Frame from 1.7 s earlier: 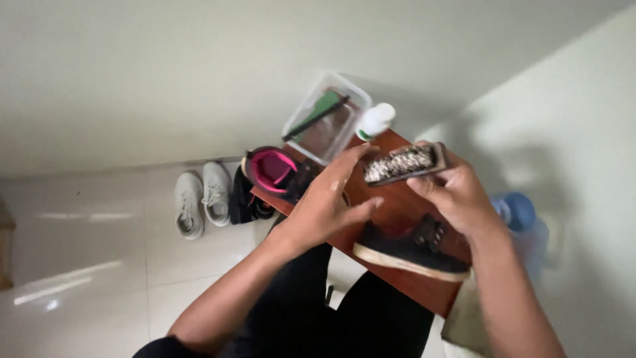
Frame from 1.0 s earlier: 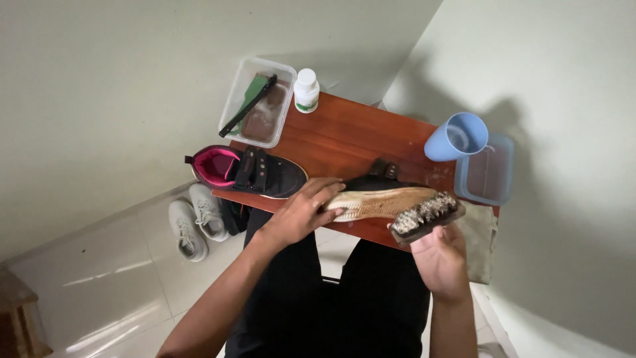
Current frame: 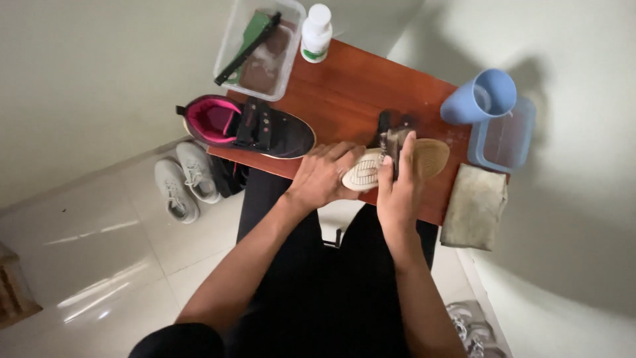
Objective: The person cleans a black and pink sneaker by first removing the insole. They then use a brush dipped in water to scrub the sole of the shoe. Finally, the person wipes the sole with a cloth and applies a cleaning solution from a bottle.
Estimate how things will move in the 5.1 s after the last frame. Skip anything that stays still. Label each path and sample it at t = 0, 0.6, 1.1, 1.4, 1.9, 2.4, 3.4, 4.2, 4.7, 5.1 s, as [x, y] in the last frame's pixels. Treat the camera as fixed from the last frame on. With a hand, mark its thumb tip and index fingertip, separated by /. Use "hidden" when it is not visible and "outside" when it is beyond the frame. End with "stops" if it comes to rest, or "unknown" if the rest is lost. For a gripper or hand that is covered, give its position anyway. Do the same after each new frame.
scrub brush: [395, 151] [377, 188] [380, 187] [379, 176] [366, 195] [382, 188] [389, 187] [390, 168] [387, 180] [387, 153]
left hand: [362, 187]/[364, 152] [365, 194]/[364, 153] [366, 197]/[369, 157] [371, 192]/[368, 160] [369, 193]/[374, 147] [372, 196]/[375, 151] [367, 186]/[374, 141] [362, 193]/[364, 150] [366, 191]/[373, 147] [365, 190]/[370, 148]
right hand: [389, 157]/[412, 130] [370, 200]/[390, 174] [373, 194]/[393, 168] [372, 181]/[393, 152] [362, 207]/[376, 183] [375, 197]/[394, 171] [385, 189]/[408, 162] [385, 173]/[407, 142] [379, 183]/[404, 152] [382, 161]/[404, 130]

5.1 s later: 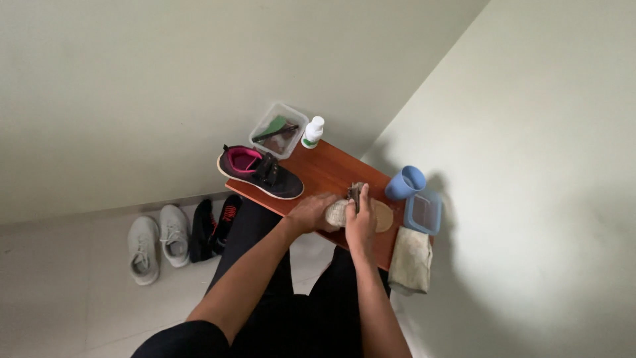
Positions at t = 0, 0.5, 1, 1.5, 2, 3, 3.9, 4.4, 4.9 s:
scrub brush: [356, 197] [358, 202] [356, 201] [358, 199] [358, 199] [357, 198] [346, 224] [352, 222] [354, 222]
right hand: [352, 200]/[366, 184] [355, 205]/[368, 189] [352, 206]/[366, 189] [354, 205]/[368, 186] [354, 206]/[368, 188] [352, 204]/[366, 187] [342, 228]/[356, 208] [349, 229]/[362, 211] [351, 228]/[364, 209]

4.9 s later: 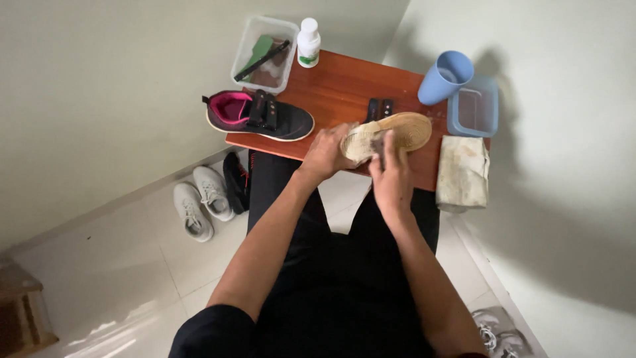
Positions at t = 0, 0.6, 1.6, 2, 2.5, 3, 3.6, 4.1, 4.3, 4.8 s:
scrub brush: [380, 148] [364, 158] [379, 133] [357, 142] [366, 135] [348, 149] [368, 139] [366, 139] [355, 147] [378, 128]
right hand: [377, 156]/[389, 129] [363, 168]/[368, 143] [377, 140]/[387, 115] [356, 150]/[357, 124] [365, 144]/[367, 119] [349, 161]/[348, 139] [365, 148]/[370, 124] [365, 147]/[369, 122] [353, 157]/[356, 131] [373, 135]/[385, 107]

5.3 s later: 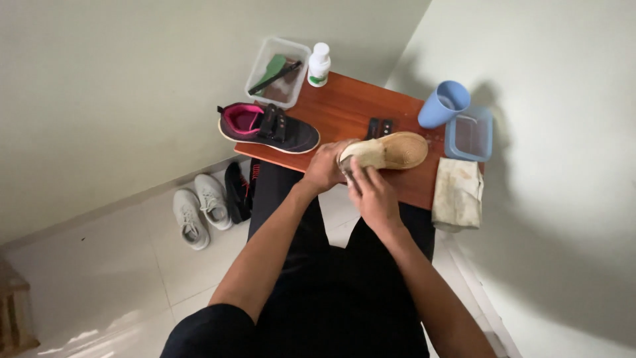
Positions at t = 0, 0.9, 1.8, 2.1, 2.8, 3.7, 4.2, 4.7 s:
scrub brush: [349, 173] [359, 153] [382, 162] [382, 162] [347, 163] [379, 165] [380, 142] [362, 171]
right hand: [351, 183]/[350, 161] [358, 161]/[362, 131] [378, 168]/[393, 145] [377, 167]/[390, 144] [348, 171]/[350, 151] [376, 172]/[388, 148] [379, 150]/[388, 124] [364, 182]/[366, 159]

